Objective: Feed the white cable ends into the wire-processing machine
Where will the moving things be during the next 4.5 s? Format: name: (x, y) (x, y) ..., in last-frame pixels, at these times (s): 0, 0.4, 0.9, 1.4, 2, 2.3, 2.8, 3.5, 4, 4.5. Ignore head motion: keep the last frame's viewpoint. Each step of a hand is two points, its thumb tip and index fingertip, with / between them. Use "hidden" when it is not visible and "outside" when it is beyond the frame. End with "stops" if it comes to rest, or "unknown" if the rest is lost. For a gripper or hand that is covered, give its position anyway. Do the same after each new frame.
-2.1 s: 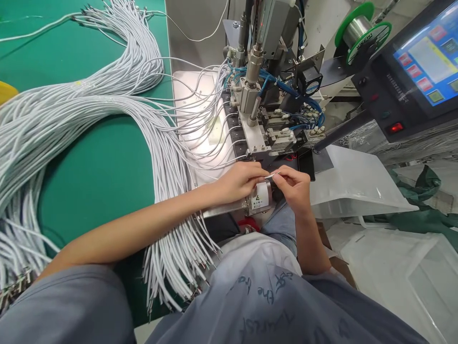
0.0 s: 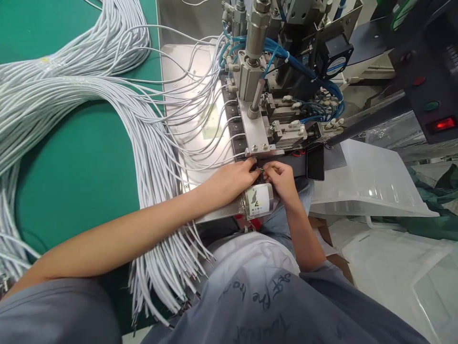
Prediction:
white cable: (259, 170) (255, 173) (248, 167) (239, 155) stops
white cable: hidden hidden hidden hidden (271, 187) (271, 185) (267, 179) (259, 171) (260, 170) (256, 171)
left hand: (246, 178)/(255, 173) (240, 178)/(240, 181) (231, 170)/(237, 166) (275, 210)/(275, 212) (269, 186)/(275, 190) (265, 185)/(273, 191) (254, 178)/(262, 183) (244, 176)/(248, 177) (246, 179)/(255, 174) (237, 180)/(239, 184)
right hand: (263, 166)/(263, 170) (262, 165)/(265, 175) (225, 227)/(222, 232) (248, 220)/(245, 220) (277, 183)/(270, 184) (275, 183)/(270, 186) (272, 179)/(268, 190) (267, 169)/(264, 172) (263, 167)/(264, 173) (262, 164)/(266, 176)

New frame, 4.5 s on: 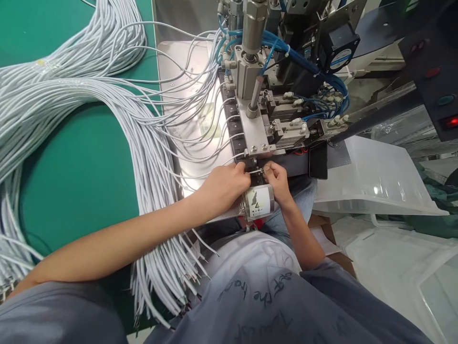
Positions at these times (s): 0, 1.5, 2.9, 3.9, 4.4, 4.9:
white cable: (256, 172) (234, 145) stops
white cable: hidden (269, 179) (260, 171) (252, 170) (243, 158) (235, 159)
white cable: hidden hidden hidden hidden (198, 240) (215, 226)
left hand: (237, 181)/(239, 185) (264, 182)/(267, 190) (245, 178)/(254, 172) (231, 177)/(234, 181) (231, 173)/(236, 171) (184, 109)/(193, 101)
right hand: (262, 165)/(266, 176) (271, 178)/(266, 175) (265, 168)/(264, 174) (284, 169)/(280, 179) (192, 238)/(197, 247) (217, 231)/(214, 235)

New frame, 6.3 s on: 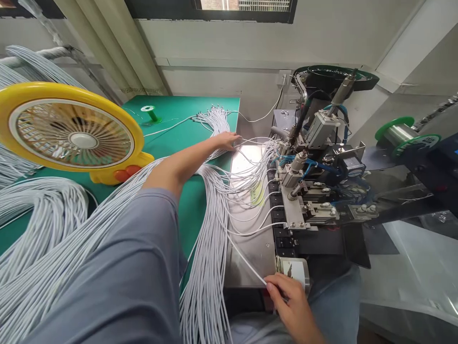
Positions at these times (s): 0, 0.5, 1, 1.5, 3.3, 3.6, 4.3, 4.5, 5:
white cable: (263, 280) (263, 281) (263, 280) (263, 280) (262, 280) (263, 281) (263, 280) (262, 278) (299, 271)
bunch of white cables: (260, 165) (260, 165) (260, 165) (260, 163) (248, 157) (248, 157) (249, 152) (234, 151) (245, 154)
left hand: (236, 151)/(243, 140) (236, 132)/(236, 130) (240, 127)/(234, 111) (269, 160)/(265, 147) (235, 76)/(232, 87) (245, 129)/(238, 126) (243, 165)/(249, 156) (238, 157)/(242, 150) (306, 268)/(300, 260)
right hand: (268, 283)/(261, 285) (268, 283)/(262, 285) (268, 283)/(261, 285) (269, 284)/(261, 286) (267, 284)/(260, 287) (268, 283)/(259, 285) (268, 282)/(258, 283) (267, 282)/(258, 283) (291, 277)/(288, 275)

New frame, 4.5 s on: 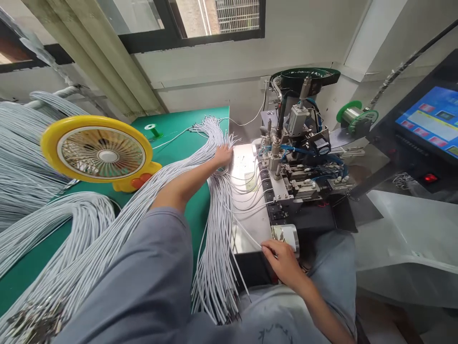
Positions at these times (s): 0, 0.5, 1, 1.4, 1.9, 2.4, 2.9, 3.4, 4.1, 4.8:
white cable: (260, 245) (285, 230) (288, 214) stops
left hand: (231, 154)/(234, 149) (288, 226)/(287, 224) (285, 212)/(287, 216) (283, 213)/(287, 219) (285, 215)/(287, 220) (282, 212)/(284, 214) (277, 215)/(281, 215) (277, 216)/(287, 212) stops
right hand: (264, 246)/(257, 249) (280, 237)/(278, 236) (290, 212)/(285, 211) (288, 213)/(287, 218) (288, 212)/(288, 218) (290, 210)/(289, 219) (295, 212)/(292, 212) (291, 210)/(291, 214) stops

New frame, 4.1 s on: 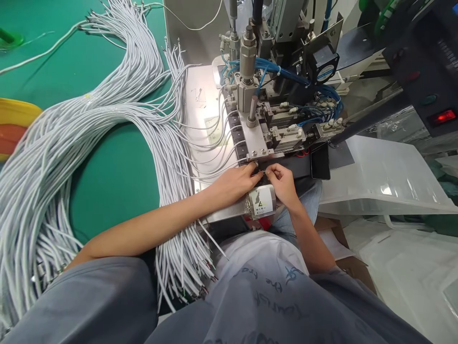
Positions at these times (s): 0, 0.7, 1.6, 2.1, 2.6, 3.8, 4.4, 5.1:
white cable: (262, 172) (262, 171) (245, 159) stops
white cable: hidden hidden hidden hidden (264, 191) (266, 179) (264, 172) (263, 173)
left hand: (250, 181)/(259, 174) (251, 181)/(260, 173) (233, 173)/(239, 167) (274, 211)/(275, 207) (263, 189)/(268, 192) (257, 184)/(259, 185) (248, 179)/(259, 175) (250, 181)/(261, 175)
right hand: (266, 170)/(265, 174) (265, 170)/(265, 173) (257, 202)/(255, 207) (261, 207)/(262, 209) (268, 187)/(269, 189) (271, 175)/(267, 182) (265, 170)/(265, 174) (265, 171)/(266, 175)

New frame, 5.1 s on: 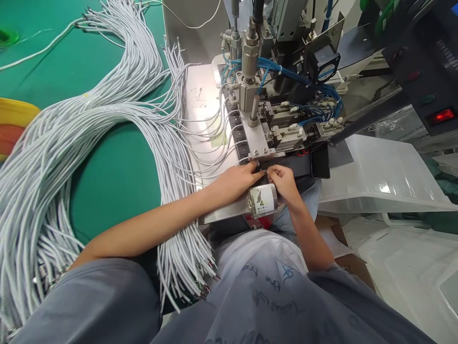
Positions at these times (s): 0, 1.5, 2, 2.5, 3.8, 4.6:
white cable: (264, 172) (241, 143) stops
white cable: hidden hidden (266, 187) (266, 175) (264, 176) (263, 171)
left hand: (252, 180)/(262, 174) (274, 203)/(272, 205) (266, 186)/(267, 186) (264, 177)/(268, 181) (261, 179)/(265, 181) (249, 177)/(256, 176)

